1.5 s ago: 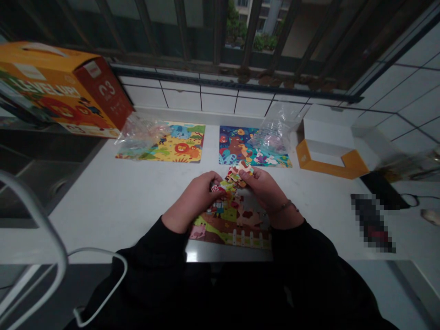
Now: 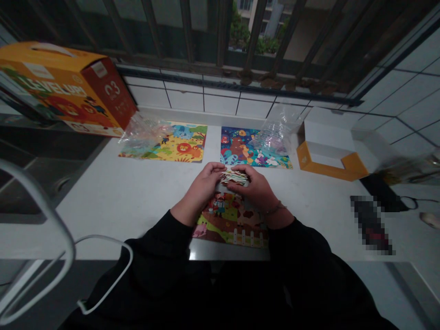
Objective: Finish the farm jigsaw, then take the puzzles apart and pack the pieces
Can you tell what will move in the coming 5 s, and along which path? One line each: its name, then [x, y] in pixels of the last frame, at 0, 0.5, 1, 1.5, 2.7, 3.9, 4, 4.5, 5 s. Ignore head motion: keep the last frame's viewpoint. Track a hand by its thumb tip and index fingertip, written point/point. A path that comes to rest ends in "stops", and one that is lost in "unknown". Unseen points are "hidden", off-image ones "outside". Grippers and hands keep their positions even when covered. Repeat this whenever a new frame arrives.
stack of farm puzzle pieces: [235, 177] [235, 177] [233, 178] [227, 188] [235, 177] stops
left hand: [223, 175]/[224, 168] [216, 174]/[217, 169] [206, 207]/[207, 202] [214, 185]/[219, 184] [186, 201]/[181, 201] [190, 219]/[186, 207] [190, 219]/[188, 209] [205, 221]/[201, 214] [209, 220]/[205, 210]
right hand: [227, 187]/[231, 172] [227, 186]/[229, 174] [225, 191]/[230, 173] [221, 202]/[223, 183] [228, 186]/[231, 174] stops

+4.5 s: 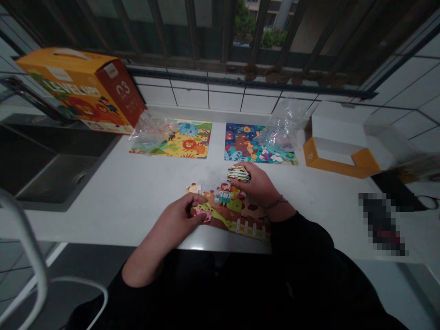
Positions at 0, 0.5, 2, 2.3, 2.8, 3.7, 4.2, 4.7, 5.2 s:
stack of farm puzzle pieces: [239, 173] [238, 173] [238, 173] [238, 173] [238, 173] [238, 172] [239, 172] [239, 172] [262, 156]
left hand: [209, 214]/[205, 207] [212, 213]/[208, 204] [223, 216]/[213, 215] [239, 222]/[236, 219] [239, 224]/[239, 215] [237, 227]/[236, 218] [253, 237]/[262, 226] [254, 239]/[262, 224] [265, 246]/[267, 235]
right hand: [231, 181]/[234, 169] [231, 181]/[233, 169] [231, 181]/[233, 168] [231, 181]/[234, 168] [230, 180]/[233, 168] [231, 180]/[234, 168] [231, 180]/[234, 168] [231, 180]/[234, 167] [252, 161]/[260, 149]

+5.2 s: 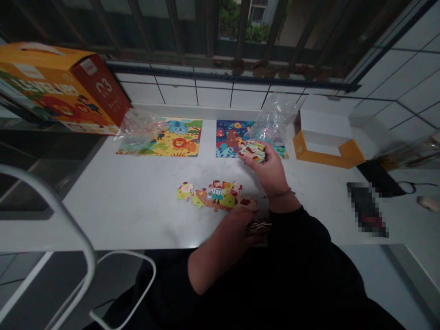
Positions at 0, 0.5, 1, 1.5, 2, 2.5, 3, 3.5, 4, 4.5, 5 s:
stack of farm puzzle pieces: [252, 151] [295, 169] [289, 227] [259, 219] [256, 216] [256, 219] [252, 217] stops
left hand: [258, 239]/[260, 228] [268, 239]/[274, 229] [256, 222]/[258, 216] [241, 219]/[256, 206] [250, 203]/[253, 196] [252, 206]/[256, 196] [184, 200]/[189, 186] [204, 208]/[203, 189] [206, 211]/[202, 206] [203, 219]/[198, 201] [203, 226]/[200, 213]
right hand: [243, 157]/[250, 144] [283, 175]/[294, 161] [280, 244]/[283, 217] [255, 232]/[260, 209] [244, 228]/[248, 201] [242, 227]/[242, 205] stops

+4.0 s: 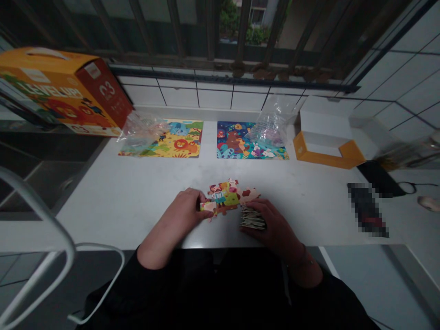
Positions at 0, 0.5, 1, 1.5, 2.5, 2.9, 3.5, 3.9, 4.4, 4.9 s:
farm jigsaw puzzle: [221, 198] [222, 201] [222, 202] [218, 194] [221, 194] [212, 182] [204, 186] [206, 197] [206, 198] [215, 196]
left hand: [208, 211]/[204, 206] [204, 219]/[200, 201] [205, 227]/[201, 214] [192, 201]/[188, 199] [214, 197]/[209, 184] [210, 182]/[204, 178] [204, 181]/[197, 177] [200, 205]/[201, 192] [205, 207]/[202, 202] [218, 202]/[213, 196]

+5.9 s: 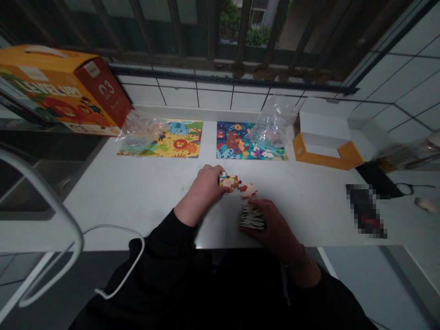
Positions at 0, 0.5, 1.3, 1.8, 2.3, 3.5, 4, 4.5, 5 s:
stack of farm puzzle pieces: [252, 217] [253, 218] [250, 203] [238, 208] [225, 207] [321, 145] [309, 145] stops
farm jigsaw puzzle: [229, 182] [249, 190] hidden hidden hidden hidden hidden hidden hidden
clear plastic bag: [274, 120] [274, 120] [274, 120] [274, 120] [274, 120] [274, 120] [274, 120] [269, 126] [328, 107]
left hand: [226, 188]/[224, 176] [247, 195]/[246, 183] [247, 189]/[257, 184] [256, 177]/[257, 178] [237, 170]/[248, 173] [247, 186]/[244, 190] [245, 186]/[244, 189] [244, 185]/[241, 188] [232, 170]/[233, 162]
right hand: [242, 227]/[247, 203] [242, 229]/[248, 206] [240, 218]/[252, 194] [233, 212]/[252, 185] [223, 210]/[239, 181] [315, 132]/[340, 129] [309, 123]/[317, 128] [262, 134]/[264, 133] [325, 122]/[337, 112]

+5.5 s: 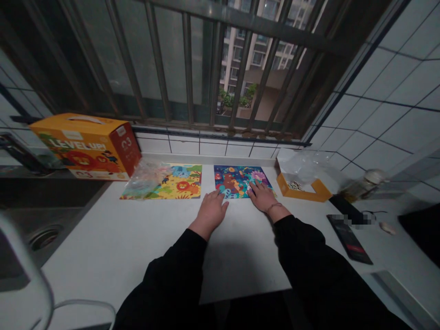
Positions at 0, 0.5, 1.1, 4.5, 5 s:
blue animal jigsaw puzzle: [242, 182] [240, 196] [244, 215] [239, 223] [239, 223]
left hand: [227, 202]/[226, 197] [215, 196]/[214, 196] [209, 196]/[208, 202] [235, 207]/[236, 202] [237, 210]/[236, 202]
right hand: [248, 192]/[249, 184] [263, 184]/[265, 188] [266, 188]/[267, 195] [245, 191]/[249, 186] [237, 200]/[238, 192]

